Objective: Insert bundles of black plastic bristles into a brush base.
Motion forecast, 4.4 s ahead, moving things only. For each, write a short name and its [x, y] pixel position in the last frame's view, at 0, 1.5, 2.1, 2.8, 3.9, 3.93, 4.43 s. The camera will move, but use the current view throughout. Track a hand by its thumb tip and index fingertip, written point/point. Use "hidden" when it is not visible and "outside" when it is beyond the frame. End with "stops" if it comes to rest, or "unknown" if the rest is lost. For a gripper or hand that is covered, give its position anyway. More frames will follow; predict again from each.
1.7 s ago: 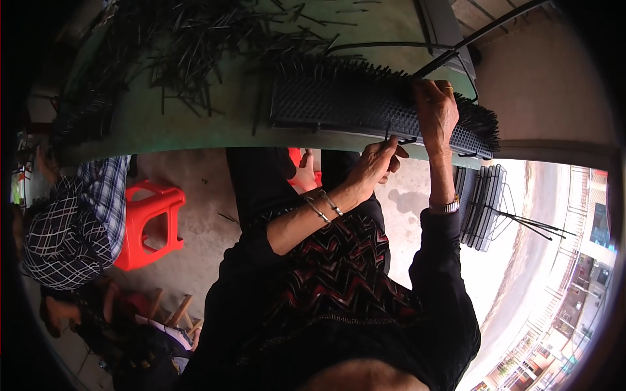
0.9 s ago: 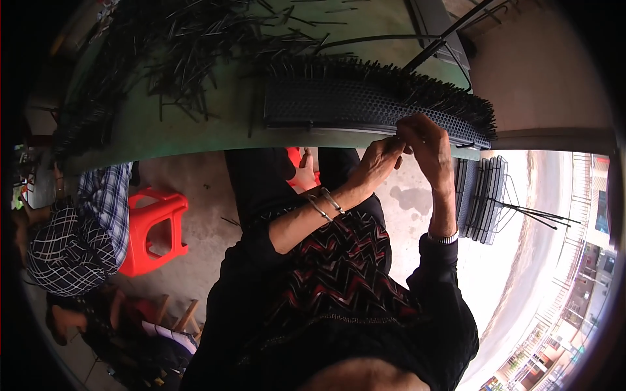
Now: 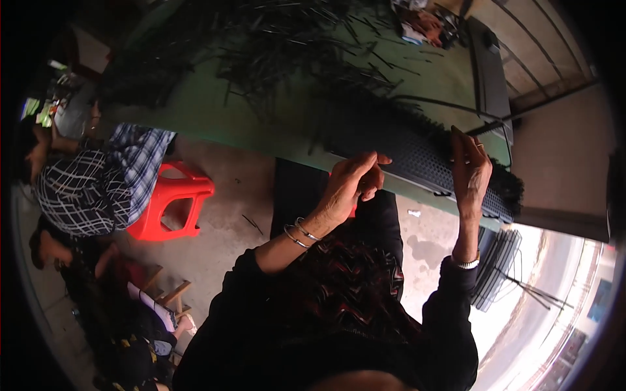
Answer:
bundle of black plastic bristles: hidden [306, 69] [307, 52] [310, 51] [303, 58] [307, 59] [273, 64]
left hand: [372, 153]/[386, 164] [298, 69]/[302, 73] [300, 33]/[309, 40] [299, 27]/[305, 33] [281, 35]/[289, 40] [287, 35]/[296, 41] [267, 44]/[267, 44]
right hand: [455, 138]/[454, 126] [309, 74]/[322, 72] [305, 57]/[314, 46] [321, 39]/[321, 30] [357, 32]/[355, 38] [352, 30]/[350, 36] [311, 125]/[309, 127]

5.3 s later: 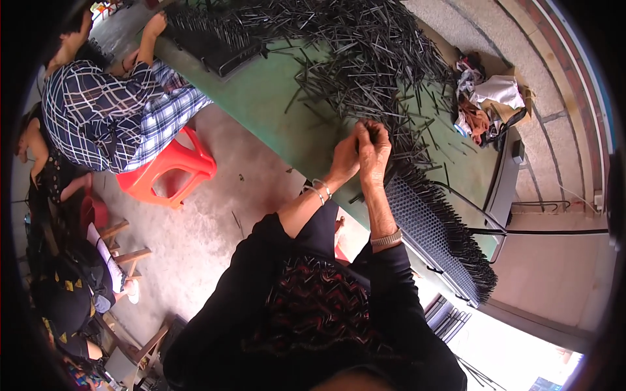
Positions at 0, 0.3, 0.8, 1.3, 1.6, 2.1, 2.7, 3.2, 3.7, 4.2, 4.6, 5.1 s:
bundle of black plastic bristles: [364, 139] [360, 142] [353, 125] [364, 145] [360, 150] [354, 150] [366, 147] [406, 178] [438, 225] [425, 265] stops
left hand: [372, 145]/[368, 129] [373, 148]/[364, 131] [364, 132]/[365, 130] [374, 153]/[366, 136] [372, 157]/[365, 139] [364, 159]/[356, 144] [371, 125]/[371, 129] [416, 157]/[419, 165] [451, 227]/[450, 228] [430, 279]/[428, 279] stops
right hand: [361, 125]/[362, 125] [373, 121]/[370, 124] [374, 119]/[371, 127] [390, 122]/[369, 116] [370, 130]/[358, 131] [399, 137]/[390, 126] [415, 168]/[408, 151] [411, 196]/[445, 181] [448, 265]/[464, 237] [442, 275]/[439, 276] [441, 275]/[438, 278] [452, 278]/[445, 270]

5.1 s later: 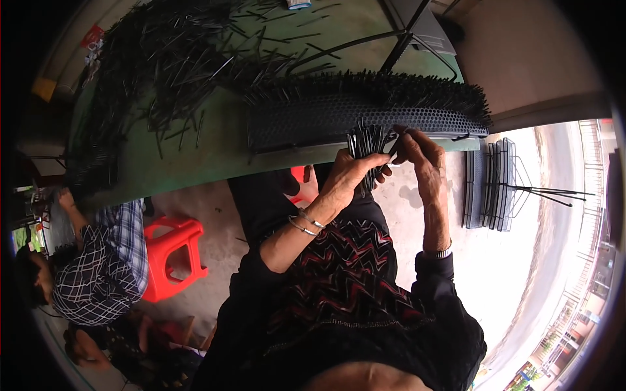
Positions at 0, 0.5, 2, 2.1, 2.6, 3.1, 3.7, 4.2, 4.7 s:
bundle of black plastic bristles: [368, 149] [375, 156] [353, 148] [353, 148] [352, 148] [351, 146] [351, 147] [356, 143] [360, 146]
left hand: [387, 156]/[388, 162] [391, 164]/[393, 167] [371, 149]/[375, 155] [370, 148]/[375, 156] [369, 149]/[372, 157] [369, 146]/[374, 153] [366, 146]/[371, 153] [370, 145]/[379, 149] [379, 152]/[382, 154]
right hand: [408, 135]/[397, 132] [417, 140]/[406, 139] [405, 96]/[406, 93] [404, 96]/[405, 93] [401, 94]/[400, 92] [385, 98]/[381, 82] [416, 103]/[419, 100] [396, 98]/[390, 87] [380, 133]/[382, 133]

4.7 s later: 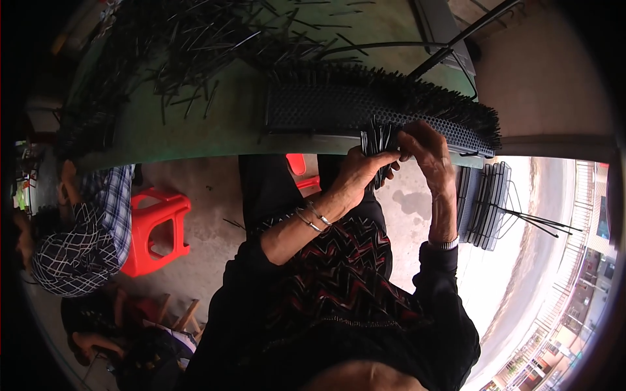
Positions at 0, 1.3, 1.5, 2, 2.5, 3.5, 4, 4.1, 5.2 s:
bundle of black plastic bristles: [379, 146] [361, 139] [360, 139] [361, 135] [367, 139] [363, 140] stops
left hand: [397, 155]/[398, 157] [378, 140]/[383, 145] [378, 139]/[382, 146] [379, 133]/[380, 145] [385, 139]/[388, 146] [379, 138]/[385, 146] [380, 140]/[383, 147] [380, 140]/[383, 147] [378, 139]/[379, 144]
right hand: [401, 137]/[402, 137] [422, 90]/[422, 87] [418, 86]/[417, 82] [404, 91]/[405, 79] [396, 129]/[392, 125] [432, 101]/[430, 99] [429, 102]/[427, 98] [429, 101]/[427, 98] [419, 90]/[417, 86]

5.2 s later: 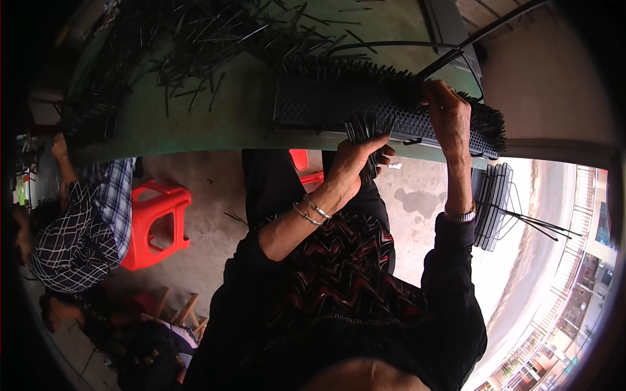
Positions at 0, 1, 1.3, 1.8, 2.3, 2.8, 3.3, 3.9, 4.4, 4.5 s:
right hand: [428, 90]/[426, 86] [405, 130]/[400, 127] [404, 133]/[398, 129] [439, 102]/[435, 99] [425, 85]/[426, 84] [424, 82]/[425, 83] [420, 84]/[418, 85] [412, 89]/[411, 81] [412, 102]/[411, 90] [405, 123]/[401, 117]

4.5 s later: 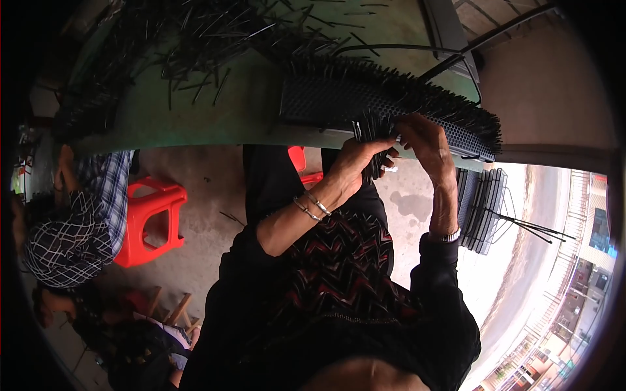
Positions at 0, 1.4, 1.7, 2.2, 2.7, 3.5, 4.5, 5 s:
left hand: [393, 138]/[393, 143] [390, 139]/[390, 146] [392, 141]/[392, 146] [385, 137]/[385, 142] [394, 140]/[394, 148] [385, 127]/[389, 134] [380, 125]/[384, 135] [394, 136]/[396, 142]
right hand: [407, 124]/[403, 119] [419, 107]/[419, 97] [416, 122]/[418, 111] [441, 110]/[442, 105] [429, 111]/[429, 104] [411, 128]/[407, 125] [405, 88]/[405, 79] [397, 131]/[392, 122]

